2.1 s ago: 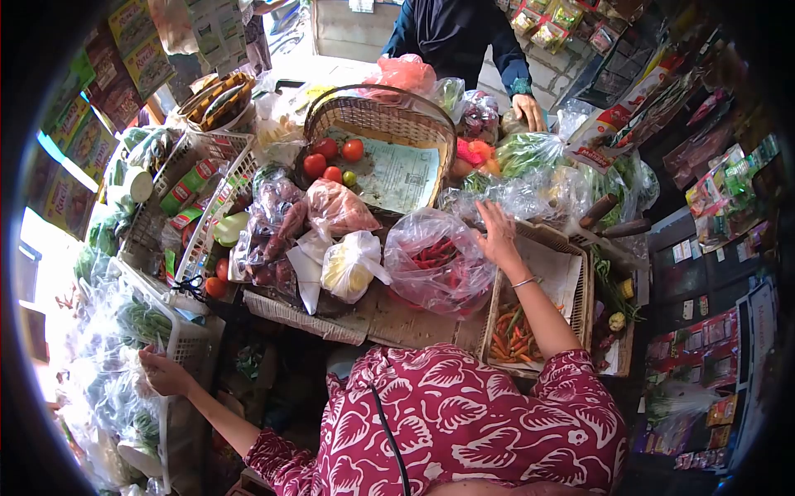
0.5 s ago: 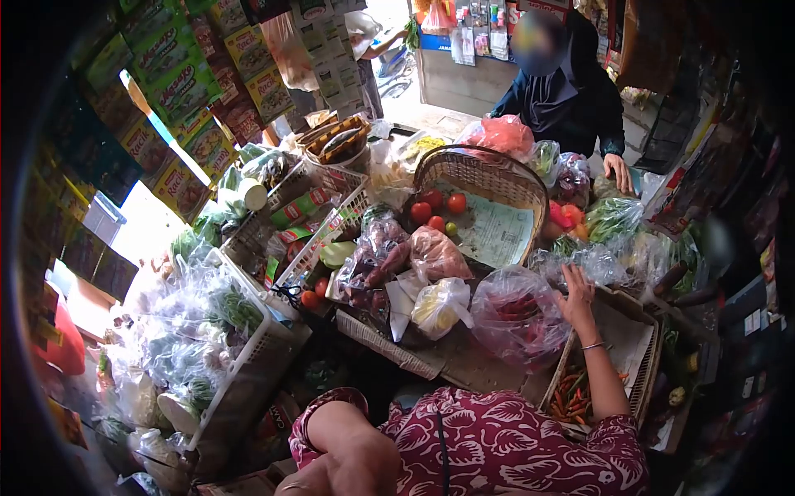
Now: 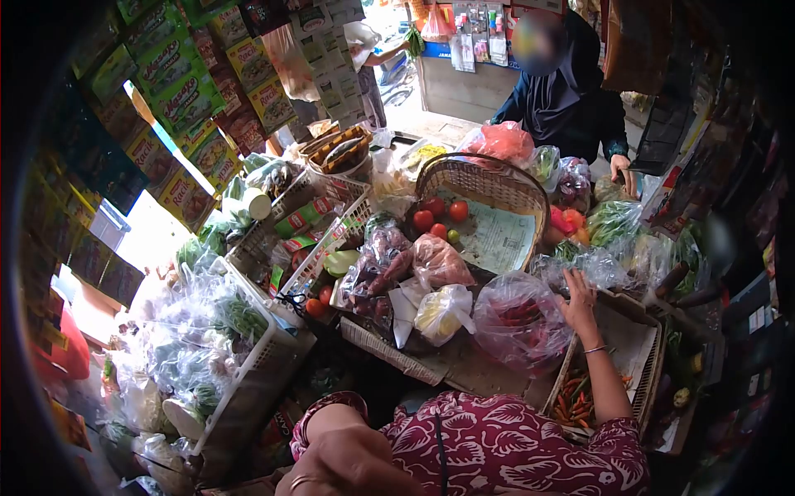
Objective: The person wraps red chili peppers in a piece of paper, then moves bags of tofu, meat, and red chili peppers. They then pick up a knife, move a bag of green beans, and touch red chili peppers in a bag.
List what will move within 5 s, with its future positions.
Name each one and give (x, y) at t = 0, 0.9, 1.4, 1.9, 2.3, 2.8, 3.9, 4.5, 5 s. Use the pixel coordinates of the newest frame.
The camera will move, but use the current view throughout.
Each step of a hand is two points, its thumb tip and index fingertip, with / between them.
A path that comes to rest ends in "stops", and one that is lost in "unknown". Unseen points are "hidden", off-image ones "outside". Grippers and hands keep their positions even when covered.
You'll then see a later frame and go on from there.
left hand: outside (295, 292)/(295, 285) (284, 311)/(275, 301) (282, 310)/(280, 305) stops

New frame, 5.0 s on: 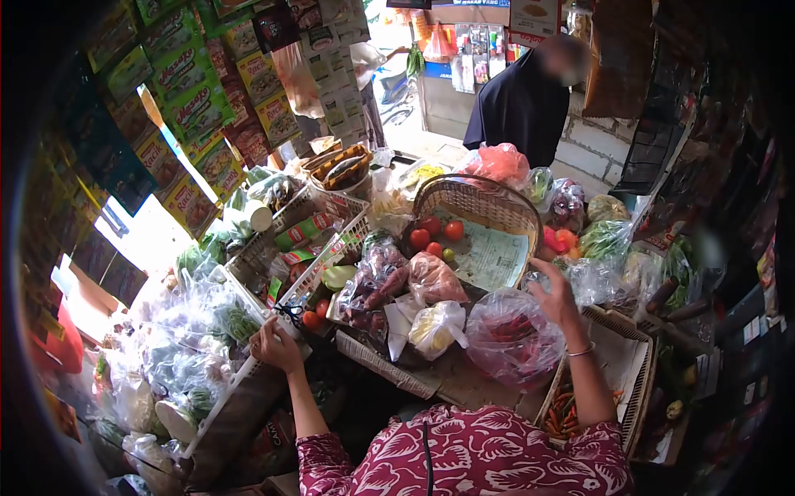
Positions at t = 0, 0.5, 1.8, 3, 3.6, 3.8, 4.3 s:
right hand: (532, 283)/(536, 261) (472, 309)/(472, 290) (473, 309)/(472, 293) unknown

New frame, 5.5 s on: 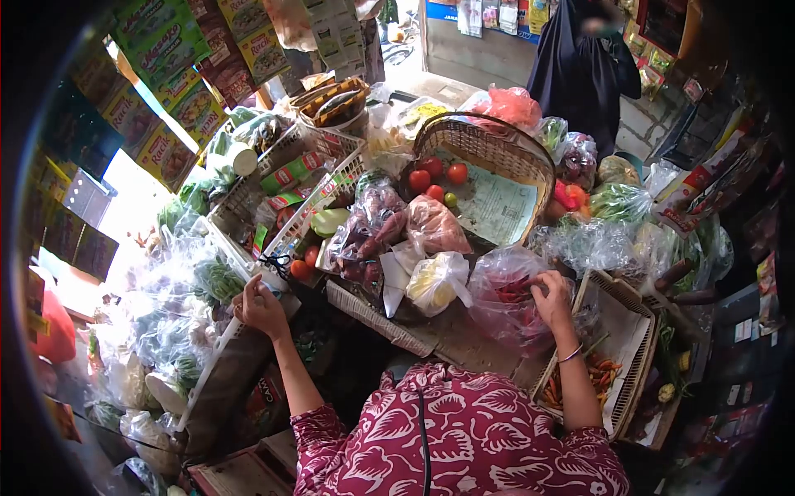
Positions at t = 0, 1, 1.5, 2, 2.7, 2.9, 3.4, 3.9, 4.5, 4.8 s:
left hand: (260, 283)/(259, 274) (260, 283)/(259, 273) (252, 285)/(256, 284) (247, 285)/(261, 295) (258, 276)/(260, 290) (260, 277)/(262, 292) (259, 275)/(262, 291) stops

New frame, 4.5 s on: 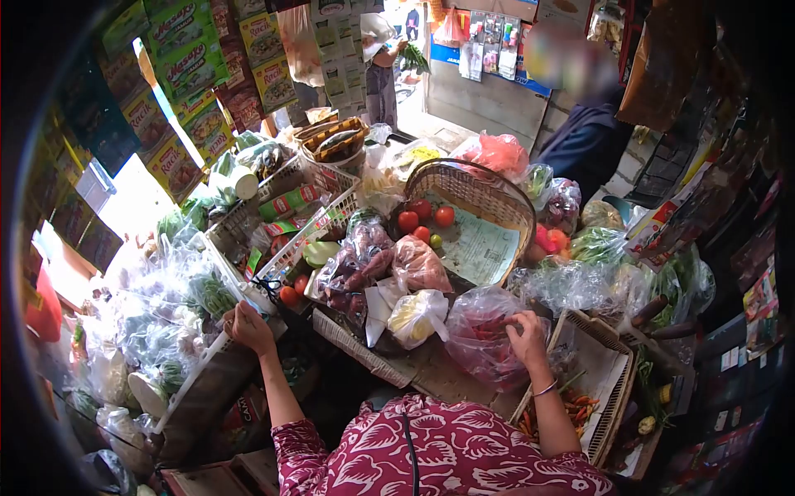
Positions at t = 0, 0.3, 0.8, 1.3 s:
left hand: (242, 299)/(252, 310) (244, 298)/(250, 306) (247, 298)/(246, 293) (245, 297)/(249, 296)

